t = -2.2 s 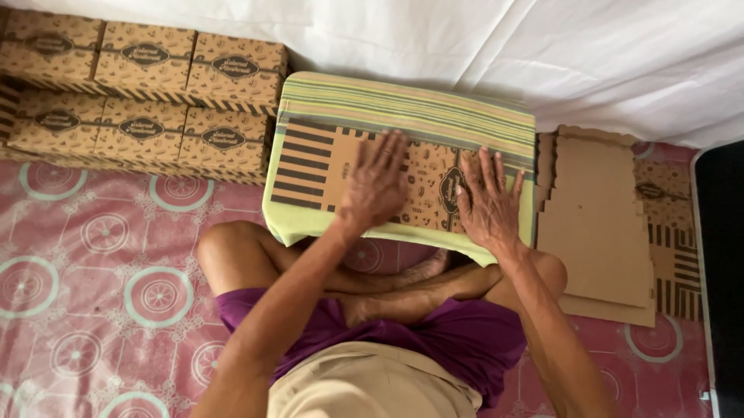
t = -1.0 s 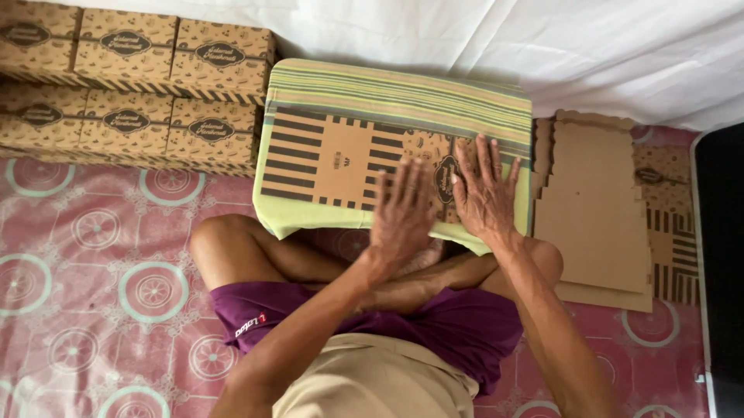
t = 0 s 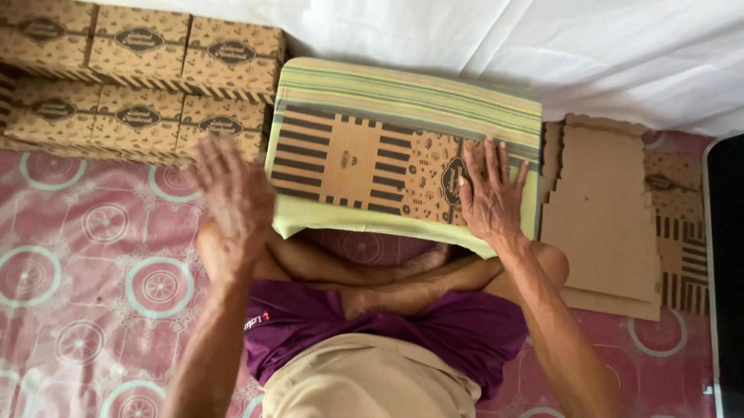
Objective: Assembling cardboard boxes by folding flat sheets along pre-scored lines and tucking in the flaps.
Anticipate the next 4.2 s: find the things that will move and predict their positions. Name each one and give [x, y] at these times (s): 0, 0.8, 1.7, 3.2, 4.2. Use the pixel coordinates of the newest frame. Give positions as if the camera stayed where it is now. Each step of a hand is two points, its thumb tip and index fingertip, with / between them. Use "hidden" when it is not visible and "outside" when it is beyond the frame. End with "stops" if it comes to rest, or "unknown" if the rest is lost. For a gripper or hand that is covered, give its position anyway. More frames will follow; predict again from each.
left hand: [262, 160]/[245, 142] [342, 143]/[333, 108] [344, 145]/[337, 109] [440, 165]/[448, 129] [326, 129]/[310, 102]
right hand: [462, 177]/[466, 143] [474, 179]/[476, 143] [477, 205]/[488, 174] [445, 168]/[448, 134] [445, 171]/[449, 135]

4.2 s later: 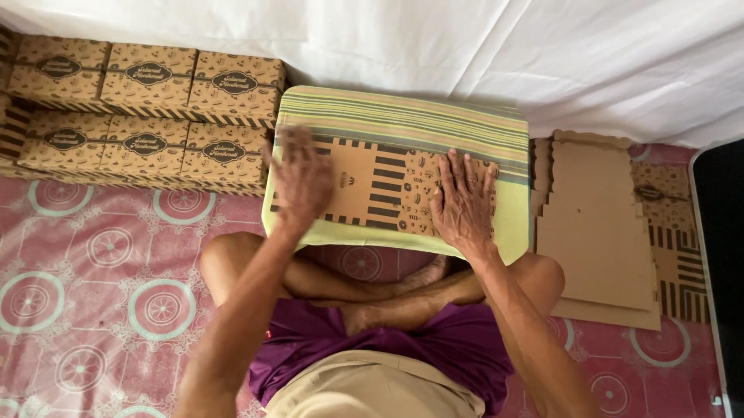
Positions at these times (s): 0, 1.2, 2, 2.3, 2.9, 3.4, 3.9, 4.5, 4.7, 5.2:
left hand: [324, 154]/[308, 130] [353, 171]/[337, 139] [337, 170]/[327, 135] [306, 161]/[291, 133] [326, 175]/[305, 148] [296, 204]/[264, 176] [315, 189]/[314, 161] [396, 178]/[394, 145] [352, 168]/[347, 135] [379, 176]/[373, 145]
right hand: [438, 191]/[441, 156] [447, 190]/[458, 156] [421, 190]/[421, 159] [420, 193]/[420, 160] [421, 191]/[420, 158] [421, 191]/[420, 159] [413, 194]/[419, 160] [420, 193]/[419, 160] [419, 196]/[424, 160] [436, 202]/[447, 161]

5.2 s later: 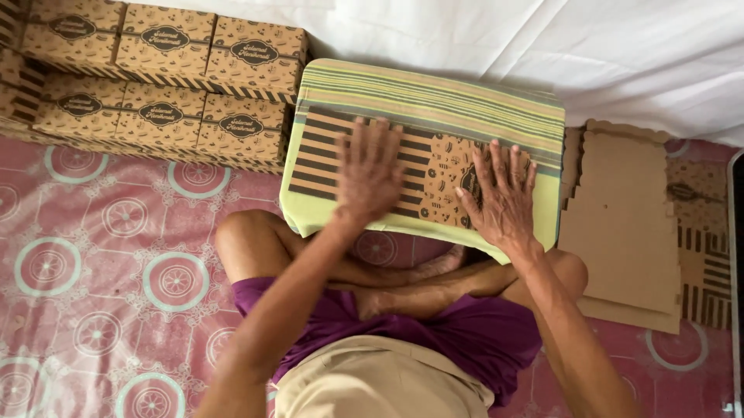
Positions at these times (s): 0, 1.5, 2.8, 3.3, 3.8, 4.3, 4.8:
left hand: [402, 160]/[398, 127] [437, 172]/[434, 136] [393, 163]/[375, 127] [400, 191]/[388, 155] [412, 168]/[406, 129] [367, 158]/[361, 120] [369, 158]/[362, 119]
right hand: [461, 192]/[477, 148] [472, 188]/[478, 150] [470, 190]/[475, 152] [469, 190]/[473, 152] [472, 192]/[480, 155] [394, 212]/[406, 170] [467, 182]/[488, 147]

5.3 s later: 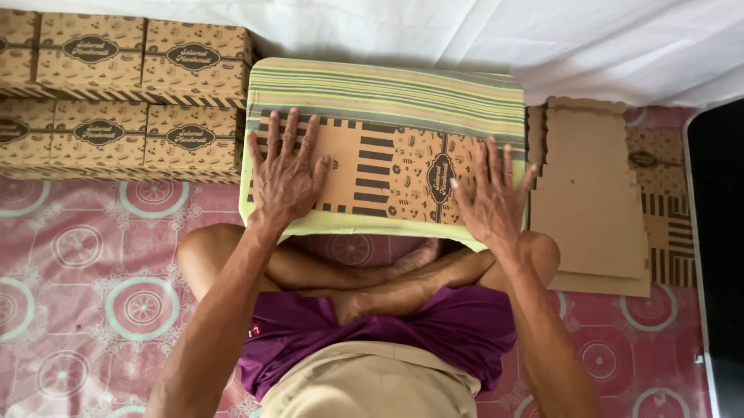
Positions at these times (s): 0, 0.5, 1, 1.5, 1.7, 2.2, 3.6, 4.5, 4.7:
right hand: [454, 179]/[480, 141] [403, 175]/[420, 137] [349, 201]/[349, 161] [429, 177]/[446, 138] [399, 164]/[414, 125] [430, 168]/[448, 133] [444, 155]/[441, 126] [479, 129]/[483, 110] [481, 130]/[482, 115]

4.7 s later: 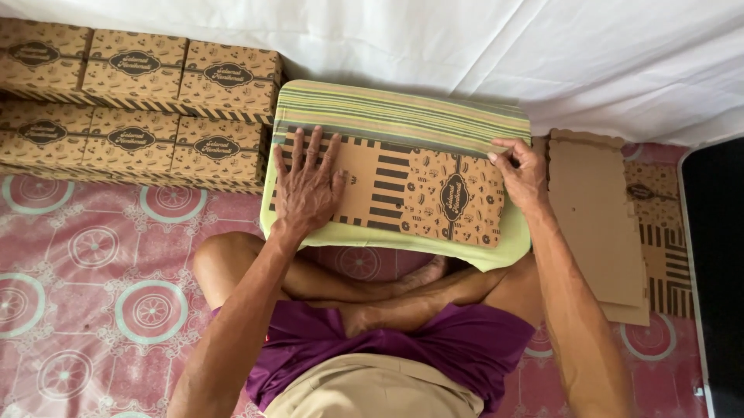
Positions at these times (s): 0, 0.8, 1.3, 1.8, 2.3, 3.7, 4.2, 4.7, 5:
left hand: [340, 175]/[338, 137] [339, 175]/[337, 138] [338, 177]/[336, 138] [403, 183]/[409, 149] [363, 172]/[364, 140] [410, 259]/[406, 214] [411, 190]/[406, 156] [324, 166]/[305, 129] [371, 179]/[351, 142]
right hand: [491, 157]/[492, 143] [468, 159]/[476, 140] [404, 205]/[418, 162] [413, 200]/[414, 162] [409, 202]/[417, 161] [426, 192]/[419, 160] stops

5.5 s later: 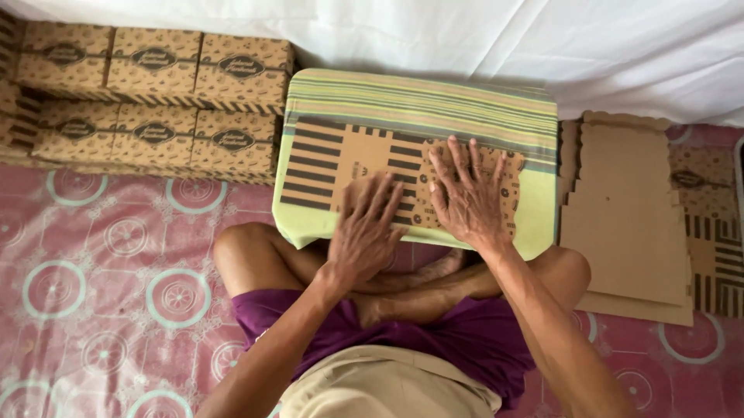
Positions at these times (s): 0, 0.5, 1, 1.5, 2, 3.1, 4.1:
left hand: [405, 225]/[399, 181] [391, 183]/[382, 143] [388, 180]/[381, 140] [381, 178]/[380, 139] [376, 175]/[381, 140] [375, 179]/[377, 141] [375, 181]/[378, 143]
right hand: [437, 185]/[432, 149] [440, 190]/[444, 151] [477, 197]/[506, 154] [398, 188]/[410, 145] [437, 187]/[440, 153] [421, 205]/[427, 174] [421, 187]/[432, 148]

